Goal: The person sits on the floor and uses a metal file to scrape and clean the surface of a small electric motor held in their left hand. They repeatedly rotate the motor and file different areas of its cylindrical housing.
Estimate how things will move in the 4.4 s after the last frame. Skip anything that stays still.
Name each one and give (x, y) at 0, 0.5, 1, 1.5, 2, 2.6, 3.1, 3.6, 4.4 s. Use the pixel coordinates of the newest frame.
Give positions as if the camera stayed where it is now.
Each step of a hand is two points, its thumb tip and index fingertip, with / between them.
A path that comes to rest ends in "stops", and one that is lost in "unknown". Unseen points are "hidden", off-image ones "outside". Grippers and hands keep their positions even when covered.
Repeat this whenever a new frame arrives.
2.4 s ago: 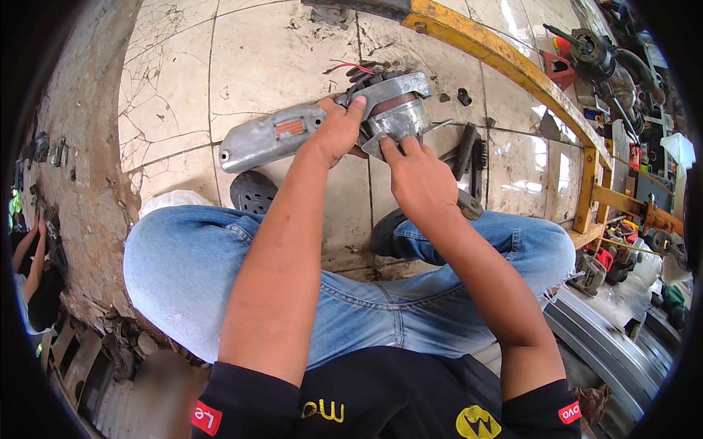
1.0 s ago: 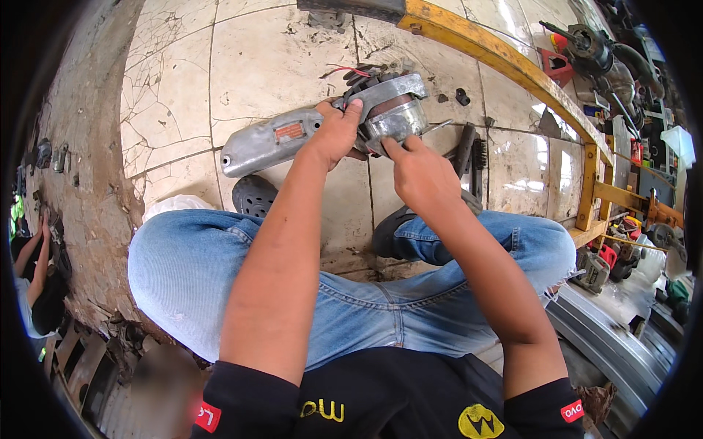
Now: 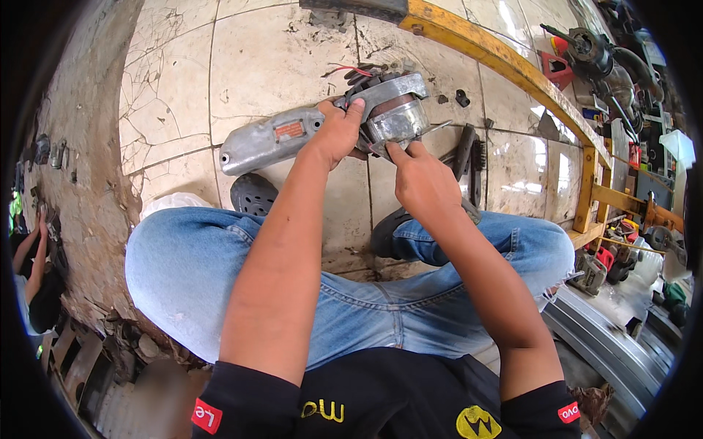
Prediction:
flat metal scraper (file): (425, 180) (420, 171) (420, 174) (427, 194) (425, 186) (424, 183) (423, 182) (422, 179) hidden

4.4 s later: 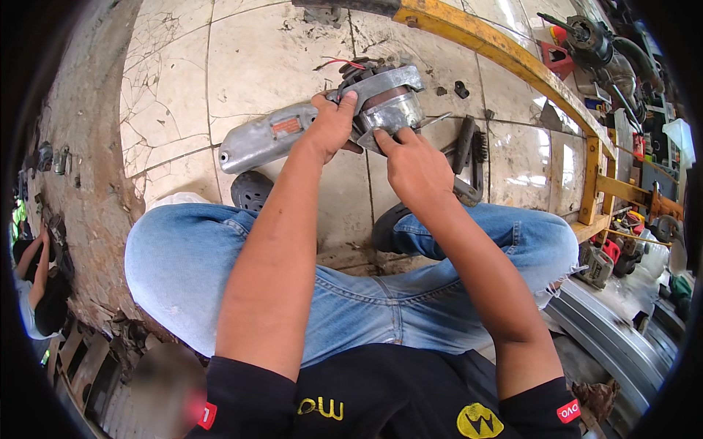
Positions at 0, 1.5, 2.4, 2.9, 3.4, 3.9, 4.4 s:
flat metal scraper (file): hidden (417, 189) (418, 190) (410, 181) (407, 173) (416, 189) (416, 188)

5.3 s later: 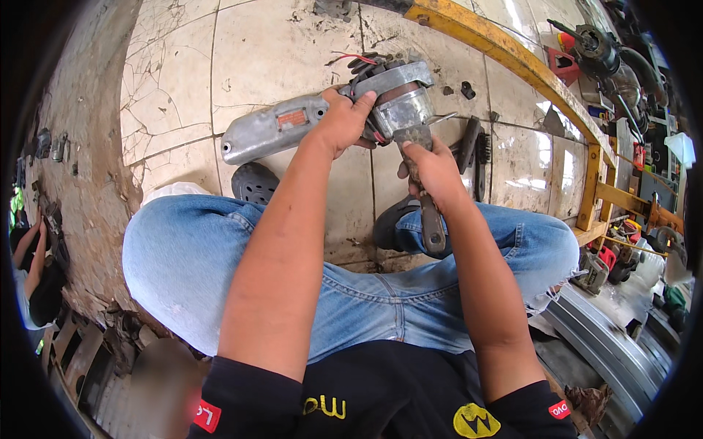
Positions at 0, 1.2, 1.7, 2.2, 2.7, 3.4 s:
right hand: (406, 145)/(405, 145) (402, 138)/(400, 137) stops

